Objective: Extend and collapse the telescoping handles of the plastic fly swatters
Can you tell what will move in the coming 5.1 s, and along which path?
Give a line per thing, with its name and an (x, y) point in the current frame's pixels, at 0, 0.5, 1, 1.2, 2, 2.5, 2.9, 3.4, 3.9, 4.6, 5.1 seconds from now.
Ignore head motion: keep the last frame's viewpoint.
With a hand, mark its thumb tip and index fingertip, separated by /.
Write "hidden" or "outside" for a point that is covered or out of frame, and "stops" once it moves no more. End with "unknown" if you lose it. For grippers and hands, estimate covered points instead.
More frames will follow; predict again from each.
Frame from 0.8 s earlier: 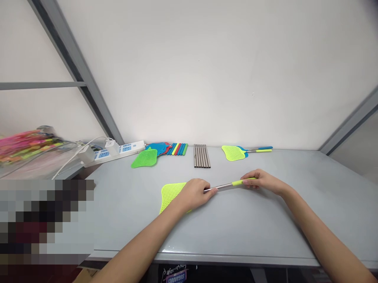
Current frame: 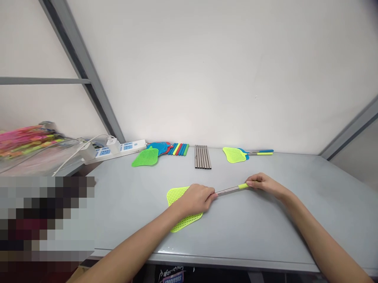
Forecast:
neon yellow fly swatter: (215, 194) (218, 196) (217, 193) (215, 191) (215, 188) (214, 189) (215, 187) (216, 174) (214, 181) (216, 181) (218, 177)
left hand: (218, 195)/(210, 202) (220, 198)/(212, 204) (218, 194)/(209, 201) (217, 192)/(206, 201) (213, 186)/(210, 188) (213, 187)/(210, 189) (212, 187)/(210, 186) (192, 163)/(184, 154) (189, 166)/(183, 165) (190, 165)/(183, 161) (192, 162)/(185, 157)
right hand: (247, 182)/(252, 191) (249, 187)/(256, 197) (248, 185)/(250, 195) (249, 190)/(244, 192) (247, 182)/(253, 190) (245, 185)/(250, 192) (248, 183)/(253, 190) (252, 176)/(254, 182) (249, 180)/(260, 189) (249, 180)/(251, 192) (250, 181)/(249, 187)

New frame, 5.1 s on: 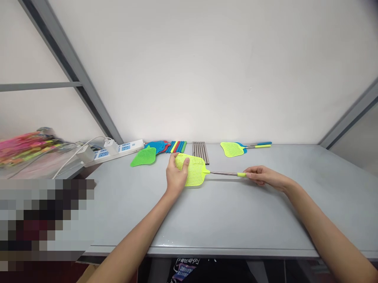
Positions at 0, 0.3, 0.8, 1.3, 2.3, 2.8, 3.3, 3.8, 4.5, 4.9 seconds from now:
neon yellow fly swatter: (214, 172) (212, 171) (210, 178) (213, 178) (213, 178) (214, 178) (214, 179) stops
left hand: (187, 159)/(181, 155) (185, 159)/(181, 158) (185, 164)/(179, 162) (186, 164)/(180, 160) (188, 164)/(183, 161) (189, 165)/(184, 162) (191, 166)/(185, 163) (191, 166)/(185, 163) stops
right hand: (246, 175)/(246, 180) (243, 172)/(242, 176) (240, 176)/(247, 185) (242, 177)/(252, 186) (239, 180)/(241, 188) (237, 180)/(239, 188) (237, 181)/(239, 188) (235, 182)/(243, 187) (236, 181)/(242, 187) (230, 181)/(232, 187)

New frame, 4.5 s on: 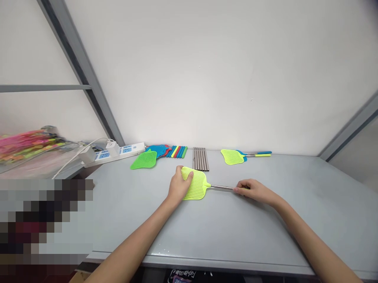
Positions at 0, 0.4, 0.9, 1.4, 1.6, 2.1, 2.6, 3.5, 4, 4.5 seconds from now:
neon yellow fly swatter: (215, 186) (216, 188) (218, 191) (223, 191) (223, 191) (223, 189) (221, 188) (220, 192) (222, 193) (220, 189)
left hand: (192, 172)/(186, 169) (191, 173)/(186, 171) (195, 175)/(189, 171) (199, 174)/(193, 169) (200, 173)/(194, 169) (198, 171)/(193, 169) (196, 170)/(191, 168) (197, 173)/(190, 167) (199, 173)/(193, 168) (196, 170)/(191, 167)
right hand: (236, 189)/(242, 196) (230, 189)/(232, 195) (227, 191)/(235, 199) (228, 192)/(237, 200) (229, 190)/(231, 200) (232, 193)/(235, 198) (236, 194)/(238, 197) (231, 194)/(242, 204) (232, 195)/(237, 208) (237, 191)/(240, 201)

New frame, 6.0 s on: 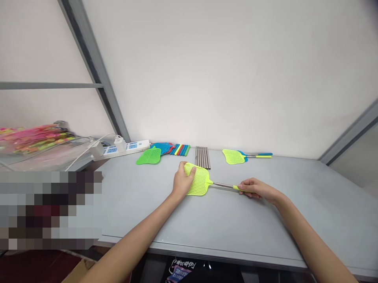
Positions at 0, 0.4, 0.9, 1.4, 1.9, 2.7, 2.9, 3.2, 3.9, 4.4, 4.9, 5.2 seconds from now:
right hand: (239, 186)/(242, 195) (239, 186)/(242, 195) (239, 185)/(242, 196) (239, 185)/(242, 196) (241, 189)/(248, 201) (242, 187)/(244, 199) (242, 186)/(247, 197) (242, 186)/(247, 195) (242, 185)/(244, 195) (242, 185)/(243, 194) (243, 185)/(244, 193) (252, 179)/(249, 184)

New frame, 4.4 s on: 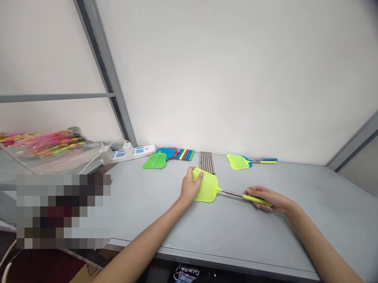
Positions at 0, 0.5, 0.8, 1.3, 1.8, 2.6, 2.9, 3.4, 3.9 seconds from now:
neon yellow fly swatter: (226, 192) (226, 191) (226, 185) stops
right hand: (247, 190)/(248, 200) (248, 190)/(249, 199) (257, 184)/(254, 189) (257, 183)/(253, 184) (255, 183)/(253, 186) (256, 182)/(257, 193) (256, 181)/(259, 194) (255, 181)/(256, 193) (255, 181)/(256, 192)

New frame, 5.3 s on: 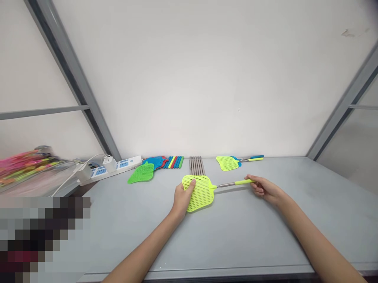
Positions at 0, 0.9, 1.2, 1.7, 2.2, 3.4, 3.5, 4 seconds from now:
neon yellow fly swatter: (220, 186) (224, 184) (227, 185) (228, 184) (241, 163) (234, 161) stops
green swatter head: (142, 173) (142, 173) (142, 173) (142, 173) (142, 173) (150, 164) (156, 161) (178, 179)
metal telescoping rod: (203, 167) (203, 167) (203, 167) (203, 167) (203, 167) (203, 167) (203, 167) (207, 176)
left hand: (196, 181)/(197, 184) (199, 188)/(202, 187) (202, 189)/(206, 184) (204, 188)/(205, 185) (170, 179)/(169, 175) (148, 172)/(153, 160) (154, 174)/(160, 161) (168, 192)/(181, 178)
right hand: (249, 176)/(245, 180) (243, 177)/(238, 177) (238, 180)/(234, 180) (233, 181)/(228, 181) (241, 163)/(241, 162) (208, 167)/(205, 172) (208, 169)/(204, 174) (210, 172)/(210, 181)

